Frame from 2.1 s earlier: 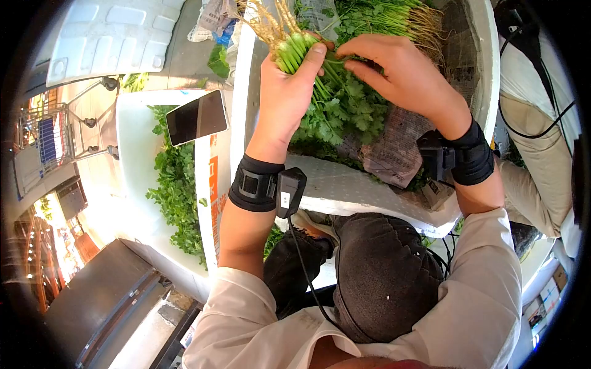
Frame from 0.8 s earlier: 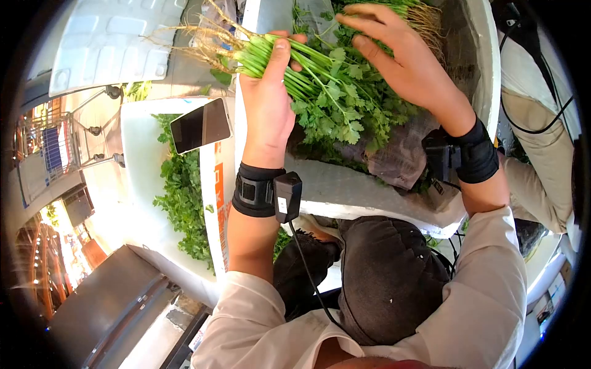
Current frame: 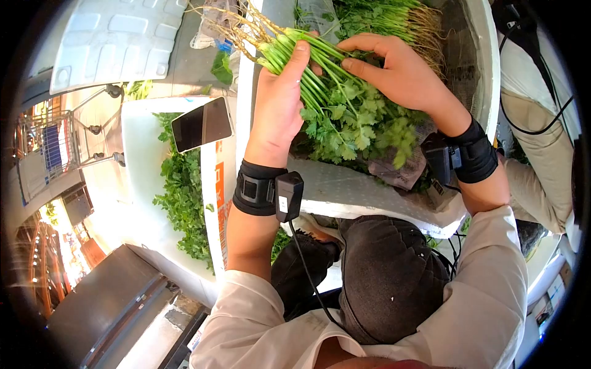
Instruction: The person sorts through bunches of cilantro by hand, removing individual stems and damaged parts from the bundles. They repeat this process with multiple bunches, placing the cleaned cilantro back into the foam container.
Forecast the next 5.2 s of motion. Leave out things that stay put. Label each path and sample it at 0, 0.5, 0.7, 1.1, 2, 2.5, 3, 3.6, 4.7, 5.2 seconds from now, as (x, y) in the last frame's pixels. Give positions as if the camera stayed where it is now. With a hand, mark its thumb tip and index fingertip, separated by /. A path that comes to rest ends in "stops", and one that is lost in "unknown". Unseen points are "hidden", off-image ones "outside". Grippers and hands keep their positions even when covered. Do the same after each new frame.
bunch of cilantro with roots: (321, 81) (321, 81) (316, 78) (313, 72) (298, 80) (301, 81) (305, 79) (296, 76) (299, 75) (318, 76)
left hand: (302, 41)/(313, 39) (315, 47)/(317, 43) (308, 47)/(308, 40) (309, 42)/(316, 32) (283, 44)/(273, 42) (280, 52)/(274, 50) (323, 63)/(325, 50) (294, 46)/(296, 43) (260, 37)/(269, 41) (319, 54)/(321, 52)
right hand: (347, 59)/(341, 44) (345, 65)/(335, 47) (339, 77)/(327, 55) (330, 77)/(323, 50) (338, 109)/(330, 40) (343, 119)/(332, 48) (330, 107)/(324, 47) (338, 83)/(334, 68) (366, 34)/(364, 17) (328, 104)/(329, 65)

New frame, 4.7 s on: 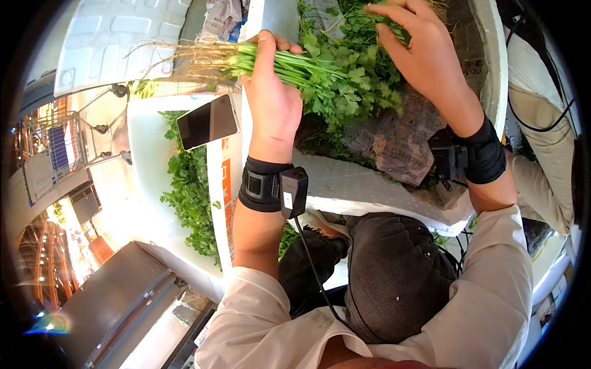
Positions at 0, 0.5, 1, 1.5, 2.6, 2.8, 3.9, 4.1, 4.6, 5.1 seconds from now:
bunch of cilantro with roots: (303, 70) (322, 71) (318, 68) (309, 78) (299, 72) (297, 74) (321, 75) (313, 72) (303, 70) (282, 65)
small cilantro sprig with root: hidden hidden hidden (394, 2) outside outside (347, 48) (333, 46) (326, 47) hidden
left hand: (262, 33)/(272, 36) (322, 48)/(325, 47) (326, 44)/(333, 39) (304, 41)/(304, 31) (304, 39)/(303, 38) (301, 38)/(300, 35) (335, 48)/(330, 44) (317, 38)/(313, 35) (296, 36)/(294, 29) (239, 42)/(239, 39)
right hand: (370, 27)/(367, 10) (333, 99)/(334, 60) (332, 92)/(323, 53) (424, 29)/(422, 22) outside unknown

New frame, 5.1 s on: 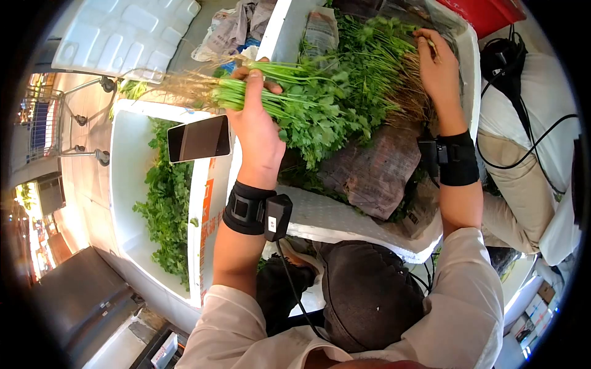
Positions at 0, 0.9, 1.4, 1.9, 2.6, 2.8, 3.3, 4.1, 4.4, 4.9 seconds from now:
bunch of cilantro with roots: (288, 100) (325, 110) (321, 117) (315, 115) (320, 117) (320, 118) (322, 119) (321, 119) (325, 119) (328, 124)
left hand: (256, 70)/(254, 67) (331, 88)/(326, 81) (327, 86)/(323, 90) (324, 85)/(319, 88) (321, 84)/(320, 85) (321, 85)/(320, 85) (322, 85)/(323, 86) (323, 84)/(324, 87) (329, 87)/(329, 87) (337, 97)/(338, 92)
right hand: (419, 43)/(413, 29) (343, 104)/(340, 86) (353, 85)/(341, 90) (356, 99)/(349, 98) (352, 103)/(346, 98) (355, 99)/(347, 96) (350, 103)/(349, 89) (348, 103)/(344, 93) (352, 98)/(347, 85) (352, 95)/(347, 82)

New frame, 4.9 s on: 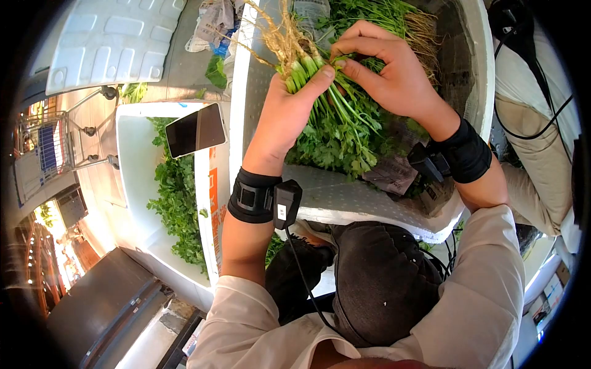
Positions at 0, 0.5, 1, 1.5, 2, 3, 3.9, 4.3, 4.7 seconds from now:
bunch of cilantro with roots: (321, 97) (340, 104) (315, 90) (314, 90) (314, 92) (333, 103) (303, 87) (306, 86) (308, 82)
left hand: (325, 66)/(328, 61) (351, 92)/(348, 85) (307, 54)/(315, 56) (305, 53)/(314, 55) (305, 55)/(315, 54) (345, 83)/(344, 75) (283, 52)/(302, 54) (288, 53)/(302, 53) (308, 56)/(307, 54)
right hand: (342, 62)/(334, 48) (347, 45)/(339, 34) (359, 39)/(341, 24) (344, 76)/(326, 50) (341, 76)/(330, 61) (356, 39)/(345, 26) (347, 73)/(338, 63) (342, 80)/(338, 64) (345, 68)/(339, 52)

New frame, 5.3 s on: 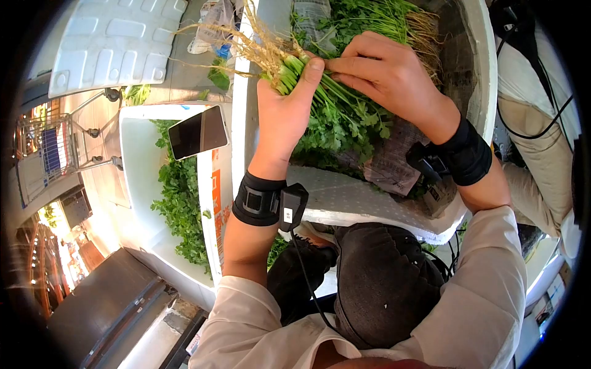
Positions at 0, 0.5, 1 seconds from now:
bunch of cilantro with roots: (314, 88) (319, 94) (320, 101)
left hand: (315, 57)/(315, 57) (323, 60)/(321, 60) (327, 69)/(328, 67)

